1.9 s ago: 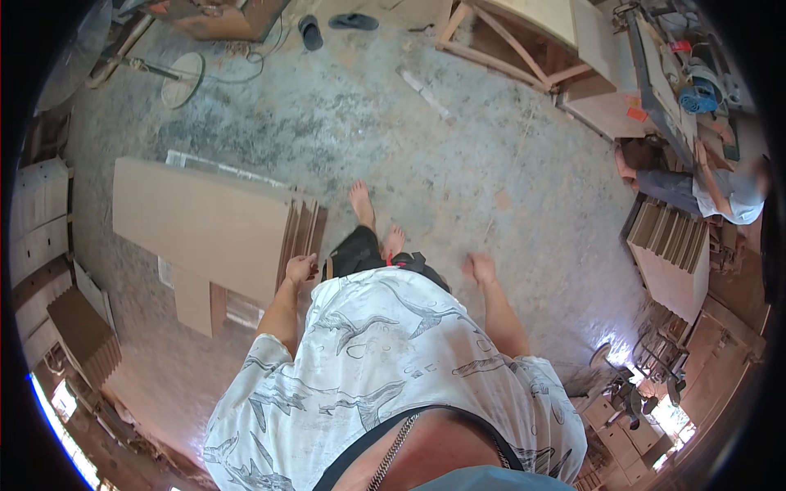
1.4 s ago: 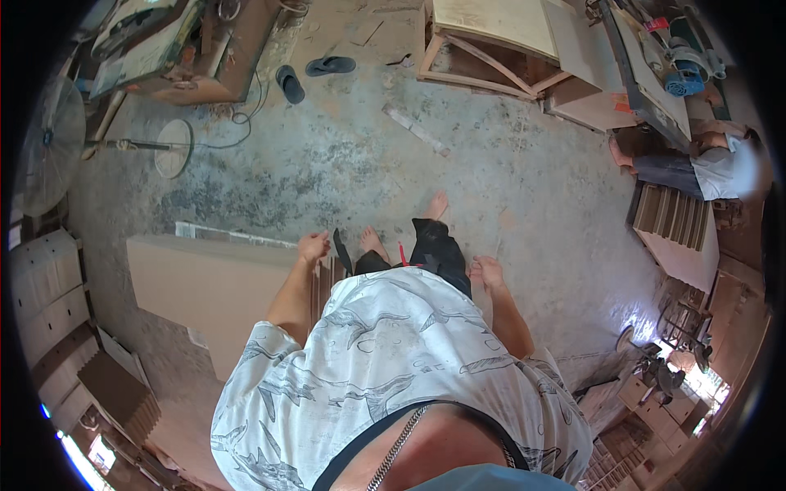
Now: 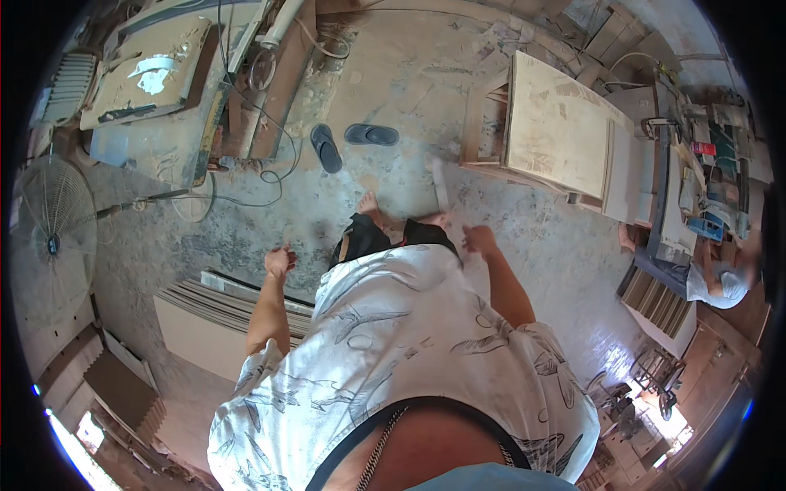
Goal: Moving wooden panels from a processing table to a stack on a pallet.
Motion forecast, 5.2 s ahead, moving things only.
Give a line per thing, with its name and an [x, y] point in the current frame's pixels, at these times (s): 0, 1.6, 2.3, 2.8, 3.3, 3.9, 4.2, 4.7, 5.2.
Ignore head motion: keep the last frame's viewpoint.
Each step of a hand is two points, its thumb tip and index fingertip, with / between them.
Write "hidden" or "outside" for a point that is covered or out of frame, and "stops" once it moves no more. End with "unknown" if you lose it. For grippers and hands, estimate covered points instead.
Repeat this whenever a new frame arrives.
grey-brown wooden panel: hidden [673, 178] [673, 178] [673, 178] [658, 168] [655, 172] [655, 172] [655, 172] hidden
grey-brown wooden panel: hidden hidden [713, 220] [713, 220] [713, 220] [713, 220] [700, 191] [679, 177] [655, 170]
left hand: [290, 243]/[292, 248] [436, 173]/[429, 173] [631, 165]/[626, 168] [679, 175]/[673, 176] [665, 167]/[662, 163] [670, 174]/[662, 173] [684, 180]/[681, 179] [659, 167]/[657, 164] [639, 157]/[632, 156]
right hand: [462, 232]/[465, 237] [551, 249]/[547, 252] [603, 252]/[597, 252] [618, 259]/[612, 258] [631, 266]/[626, 265] [629, 266]/[625, 266] [622, 271]/[618, 270] [632, 257]/[627, 257] [626, 262]/[621, 262]

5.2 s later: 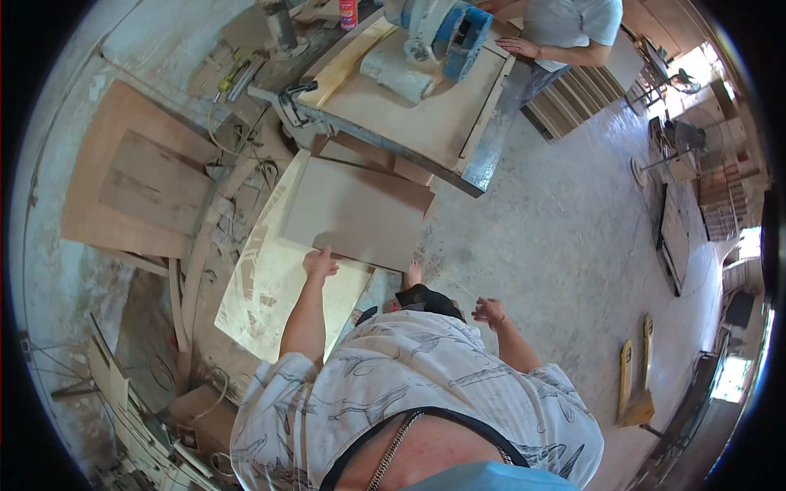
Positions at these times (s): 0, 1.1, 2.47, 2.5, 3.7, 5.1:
grey-brown wooden panel: hidden [446, 98] [446, 98] [446, 98] [373, 169] [365, 214]
left hand: [332, 247]/[331, 257] [334, 292]/[337, 296] [338, 253]/[338, 258] [341, 246]/[341, 252] [352, 200]/[350, 195] [325, 309]/[327, 312]
right hand: [479, 300]/[477, 303] [465, 306]/[464, 308] [459, 299]/[458, 302] [460, 300]/[458, 303] [474, 307]/[470, 310] [459, 288]/[458, 291]

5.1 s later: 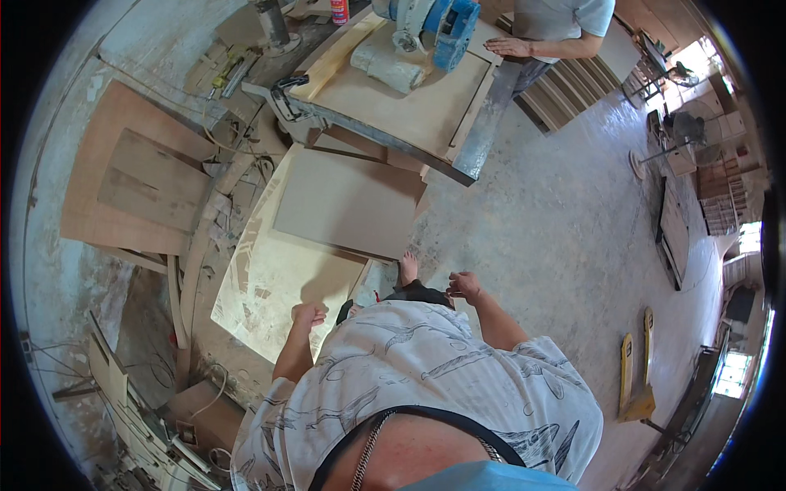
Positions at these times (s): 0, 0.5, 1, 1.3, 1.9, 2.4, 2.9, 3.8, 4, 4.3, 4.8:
grey-brown wooden panel: [486, 42] [486, 42] [486, 42] [486, 42] [486, 42] [384, 114] [379, 124] [348, 204] [354, 201] stops
left hand: [318, 303]/[320, 307] [326, 264]/[328, 270] [359, 201]/[360, 207] [374, 175]/[374, 181] [385, 157]/[385, 165] [368, 127]/[371, 133] [357, 155]/[360, 155] [331, 238]/[332, 245] [325, 254]/[328, 262] [329, 295]/[335, 300] [342, 282]/[344, 287]
right hand: [451, 276]/[450, 279] [457, 287]/[455, 290] [458, 297]/[455, 301] [461, 300]/[460, 302] [466, 290]/[463, 293] [472, 303]/[467, 307] [474, 286]/[471, 289] [462, 296]/[459, 300] [460, 299]/[458, 303] [460, 290]/[458, 293] [457, 280]/[456, 284]

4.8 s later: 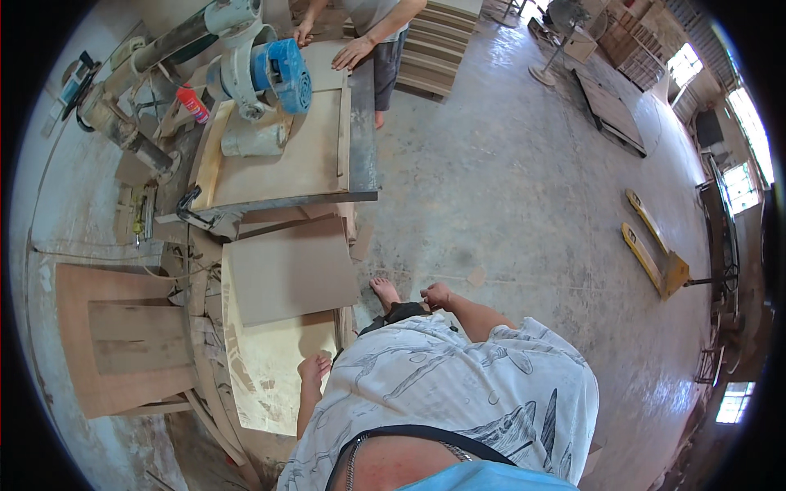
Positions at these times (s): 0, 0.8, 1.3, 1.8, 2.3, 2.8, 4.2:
grey-brown wooden panel: [319, 66] [319, 66] [319, 66] [319, 66] [274, 195] [273, 283] [277, 293]
left hand: [322, 350]/[327, 354] [322, 362]/[324, 365] [279, 289]/[285, 292] [270, 203]/[278, 211] [266, 226]/[269, 228] [275, 315]/[277, 323] [307, 377]/[311, 377]
right hand: [421, 294]/[423, 297] [418, 304]/[419, 304] [428, 301]/[428, 304] [447, 308]/[447, 312] [442, 290]/[442, 294] [435, 308]/[437, 311] [416, 298]/[417, 301]

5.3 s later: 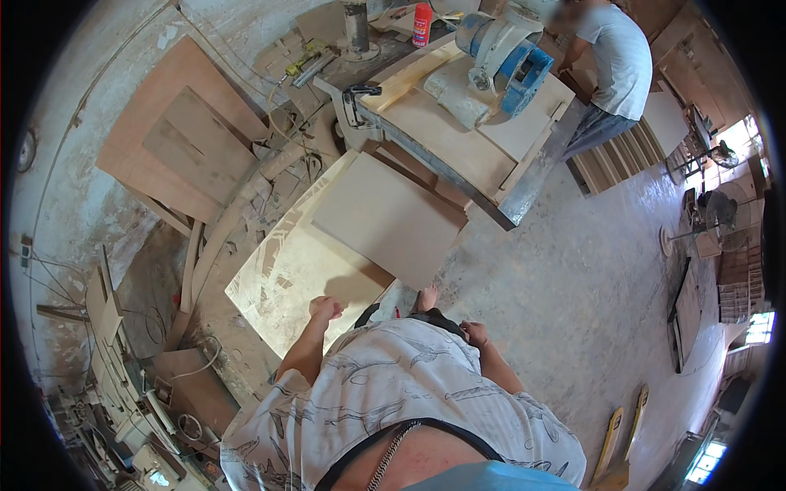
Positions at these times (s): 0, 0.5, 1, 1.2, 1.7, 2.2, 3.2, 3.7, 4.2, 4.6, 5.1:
grey-brown wooden panel: [510, 120] [510, 120] [510, 120] [476, 123] [447, 137] [380, 211] [403, 218] stops
left hand: [336, 298]/[337, 300] [361, 249]/[363, 256] [410, 154]/[409, 161] [415, 157]/[413, 160] [413, 168]/[412, 168] [357, 239]/[357, 240] [323, 305]/[325, 311] [340, 293]/[340, 297] [337, 301]/[338, 304] [339, 300]/[339, 303] [358, 251]/[358, 257]
right hand: [460, 334]/[460, 329] [461, 334]/[461, 333] [470, 338]/[468, 340] [474, 349]/[472, 352] [486, 314]/[482, 316] [468, 333]/[465, 337] [465, 320]/[462, 323] [465, 321]/[463, 322] [462, 319]/[460, 322] [462, 319]/[460, 322] [459, 327]/[457, 328]

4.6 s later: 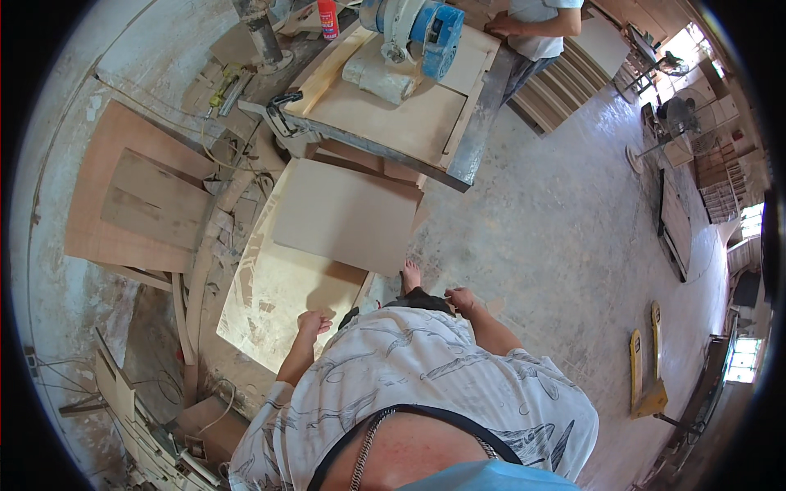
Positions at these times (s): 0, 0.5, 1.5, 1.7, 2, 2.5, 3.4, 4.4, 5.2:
grey-brown wooden panel: [464, 64] [464, 64] [384, 109] [380, 117] [362, 144] [329, 238] [347, 223] stops
grey-brown wooden panel: hidden hidden hidden hidden [466, 32] [466, 32] [466, 32] [466, 32] [389, 117]
left hand: [322, 310]/[324, 313] [320, 259]/[323, 265] [354, 138]/[353, 146] [353, 146]/[351, 149] [337, 179]/[337, 178] [319, 266]/[319, 264] [326, 326]/[330, 330] [366, 178]/[367, 184] [379, 138]/[377, 145]
right hand: [446, 293]/[445, 296] [445, 301]/[444, 302] [461, 301]/[458, 305] [462, 301]/[459, 305] [461, 294]/[458, 298] [453, 305]/[450, 308] [452, 297]/[450, 299] [461, 316]/[458, 308] [478, 301]/[475, 305]

